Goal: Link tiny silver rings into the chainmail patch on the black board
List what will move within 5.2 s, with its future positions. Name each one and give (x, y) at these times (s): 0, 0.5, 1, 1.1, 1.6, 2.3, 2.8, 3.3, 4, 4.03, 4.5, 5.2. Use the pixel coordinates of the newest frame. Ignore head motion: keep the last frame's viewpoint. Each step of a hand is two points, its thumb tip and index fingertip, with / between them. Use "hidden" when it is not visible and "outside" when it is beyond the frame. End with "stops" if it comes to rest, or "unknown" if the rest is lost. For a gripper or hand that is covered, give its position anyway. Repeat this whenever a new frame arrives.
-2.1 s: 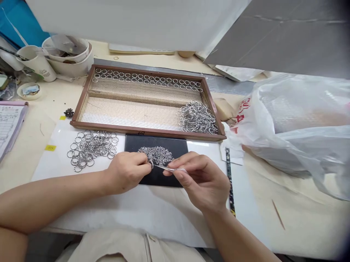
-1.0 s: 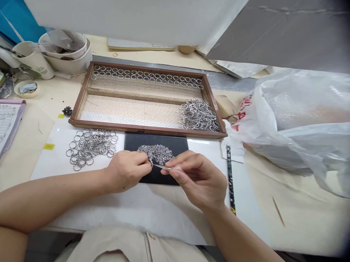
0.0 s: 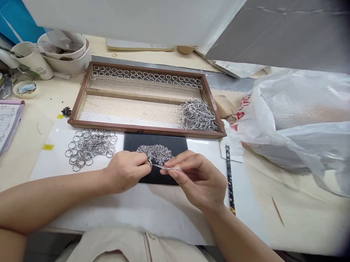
small clear needle-tipped applicator: (167, 168) (167, 167) (167, 167) (167, 168) (167, 168) (167, 169) (174, 168) (169, 169) stops
right hand: (168, 170)/(175, 173) (169, 170)/(177, 172) (169, 169)/(177, 172) (169, 170)/(177, 173) (169, 171)/(177, 173) (168, 171)/(177, 174) (177, 168)/(184, 171) (172, 171)/(180, 173) (169, 170)/(176, 172) stops

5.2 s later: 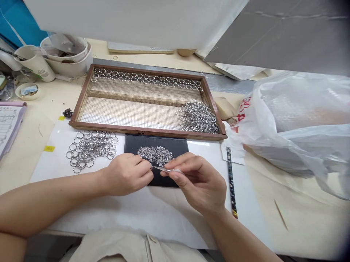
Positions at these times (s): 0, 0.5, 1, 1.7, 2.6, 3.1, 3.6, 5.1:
small clear needle-tipped applicator: (167, 170) (166, 170) (167, 170) (167, 170) (167, 170) (167, 171) (184, 171) (167, 174)
right hand: (168, 172)/(176, 174) (168, 172)/(176, 174) (168, 171)/(176, 174) (168, 172)/(176, 174) (169, 172)/(177, 174) (169, 172)/(176, 175) (195, 172)/(198, 173) (167, 175)/(174, 177)

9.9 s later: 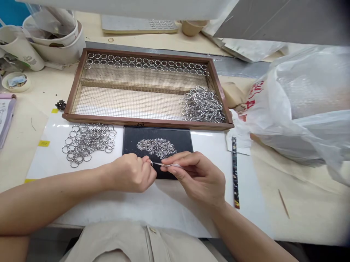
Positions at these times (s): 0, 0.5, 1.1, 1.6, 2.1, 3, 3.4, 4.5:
small clear needle-tipped applicator: (167, 166) (167, 166) (167, 166) (182, 161) (225, 163) (225, 132) stops
long black patterned picker pen: (235, 172) (235, 172) (235, 172) (235, 172) (235, 172) (235, 172) (245, 177) hidden
right hand: (168, 167)/(176, 170) (168, 167)/(177, 170) (169, 167)/(176, 170) (181, 162)/(187, 164) (217, 167)/(223, 171) (245, 151)/(230, 147) (248, 177)/(227, 170) (290, 177)/(269, 175)

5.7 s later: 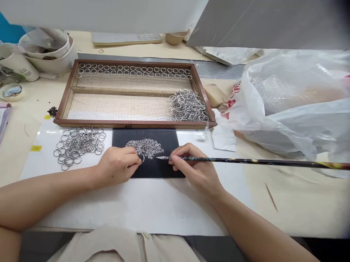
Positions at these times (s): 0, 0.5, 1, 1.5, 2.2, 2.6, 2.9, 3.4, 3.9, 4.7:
long black patterned picker pen: (257, 162) hidden hidden hidden hidden hidden hidden hidden (254, 208) hidden
right hand: (172, 156)/(175, 161) (176, 154)/(180, 158) (158, 167)/(163, 169) (159, 172)/(161, 177) (157, 172)/(159, 175) (157, 172)/(159, 175) (157, 172)/(160, 176) (169, 157)/(174, 164) (164, 160)/(170, 166) (161, 164)/(165, 171)

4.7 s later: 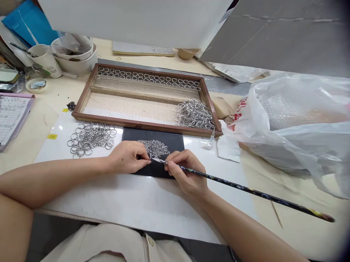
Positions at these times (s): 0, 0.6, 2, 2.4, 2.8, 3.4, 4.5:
long black patterned picker pen: (241, 188) (240, 187) (258, 186) (258, 182) (260, 184) (239, 180) (241, 182)

